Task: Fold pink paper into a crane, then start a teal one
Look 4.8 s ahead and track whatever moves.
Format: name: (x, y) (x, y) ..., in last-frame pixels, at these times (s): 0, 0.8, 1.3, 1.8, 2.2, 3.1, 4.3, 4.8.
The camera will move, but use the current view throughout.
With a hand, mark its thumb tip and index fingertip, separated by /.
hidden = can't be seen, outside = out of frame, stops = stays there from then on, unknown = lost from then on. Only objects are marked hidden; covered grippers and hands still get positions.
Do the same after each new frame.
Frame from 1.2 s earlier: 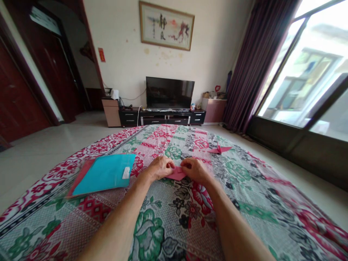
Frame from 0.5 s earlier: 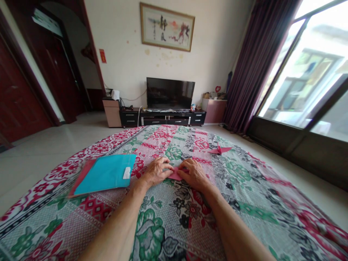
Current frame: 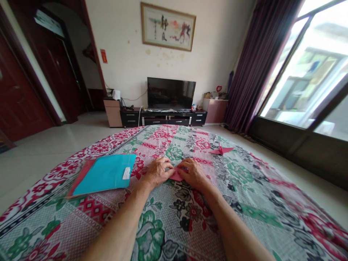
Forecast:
left hand: (173, 170)/(174, 171) (171, 169)/(175, 170) (169, 170)/(177, 172) (167, 171)/(177, 173) (168, 170)/(177, 173) (169, 170)/(178, 172) (166, 170)/(175, 171) (165, 170)/(174, 172)
right hand: (179, 170)/(176, 168) (184, 170)/(179, 170) (186, 171)/(179, 172) (187, 171)/(179, 172) (187, 171)/(180, 172) (188, 172)/(180, 172) (181, 169)/(182, 172) (181, 169)/(182, 172)

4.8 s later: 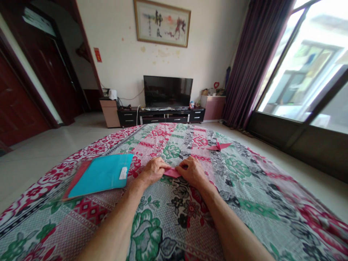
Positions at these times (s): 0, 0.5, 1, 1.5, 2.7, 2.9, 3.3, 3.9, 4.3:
left hand: (163, 168)/(172, 169) (164, 168)/(171, 169) (171, 166)/(169, 168) (171, 165)/(168, 157) (173, 169)/(168, 160) (173, 169)/(168, 159) (174, 169)/(172, 166) stops
right hand: (178, 167)/(179, 169) (178, 167)/(177, 168) (178, 166)/(176, 168) (177, 166)/(176, 166) (181, 167)/(177, 167) (181, 166)/(177, 166) (182, 166)/(176, 166) (188, 165)/(181, 164) (186, 168)/(180, 169)

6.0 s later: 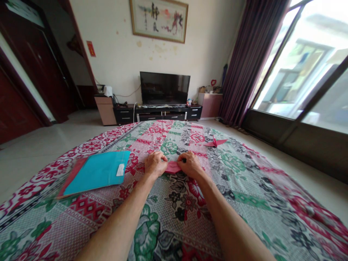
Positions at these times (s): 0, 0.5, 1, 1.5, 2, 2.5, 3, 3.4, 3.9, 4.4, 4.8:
partly folded pink paper: (173, 167) (173, 167) (172, 168) (166, 156) (170, 156) (170, 164) (170, 166) (173, 166) stops
left hand: (163, 161)/(166, 162) (165, 162)/(167, 162) (167, 163)/(169, 162) (165, 152)/(163, 153) (167, 152)/(165, 149) (156, 151)/(161, 149) (161, 152)/(163, 152) (171, 164)/(171, 162) (169, 160)/(171, 161) stops
right hand: (180, 161)/(177, 162) (181, 161)/(176, 161) (179, 165)/(176, 163) (178, 156)/(183, 145) (174, 156)/(176, 146) (178, 160)/(169, 157) (178, 161)/(171, 158) (177, 163)/(174, 162) (176, 167)/(174, 163) (179, 163)/(175, 163) (178, 163)/(175, 163)

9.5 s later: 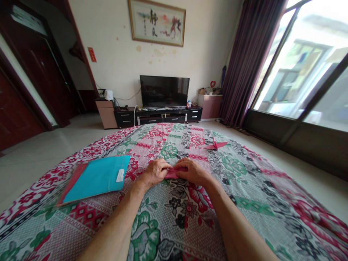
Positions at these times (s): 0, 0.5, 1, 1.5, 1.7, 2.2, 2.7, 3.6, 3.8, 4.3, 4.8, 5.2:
left hand: (166, 169)/(174, 170) (169, 169)/(175, 169) (171, 169)/(175, 170) (165, 170)/(174, 172) (163, 170)/(172, 171) (163, 170)/(171, 171) (163, 171)/(170, 172) (160, 172)/(168, 175) (160, 172)/(170, 173) (161, 172)/(169, 172) (167, 168)/(169, 169) (167, 169)/(168, 169)
right hand: (178, 173)/(173, 170) (178, 173)/(174, 169) (179, 173)/(175, 168) (178, 173)/(171, 171) (178, 172)/(171, 170) (178, 173)/(171, 170) (175, 165)/(174, 169) (174, 166)/(174, 168) (174, 166)/(174, 168) (179, 165)/(177, 171) (180, 170)/(175, 170) (179, 170)/(175, 170)

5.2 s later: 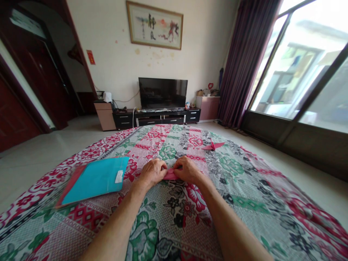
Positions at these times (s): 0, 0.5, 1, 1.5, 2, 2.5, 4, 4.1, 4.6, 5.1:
partly folded pink paper: (171, 175) (171, 164) (170, 153) (171, 168) (171, 174) (170, 175) stops
left hand: (165, 169)/(167, 170) (165, 163)/(169, 164) (168, 162)/(171, 158) (167, 160)/(170, 152) (165, 170)/(169, 170) (165, 170)/(168, 171) (164, 172)/(171, 173) (164, 172)/(172, 173) (165, 172)/(172, 174) (163, 173)/(168, 177)
right hand: (177, 170)/(173, 171) (181, 159)/(178, 155) (170, 157)/(167, 154) unknown

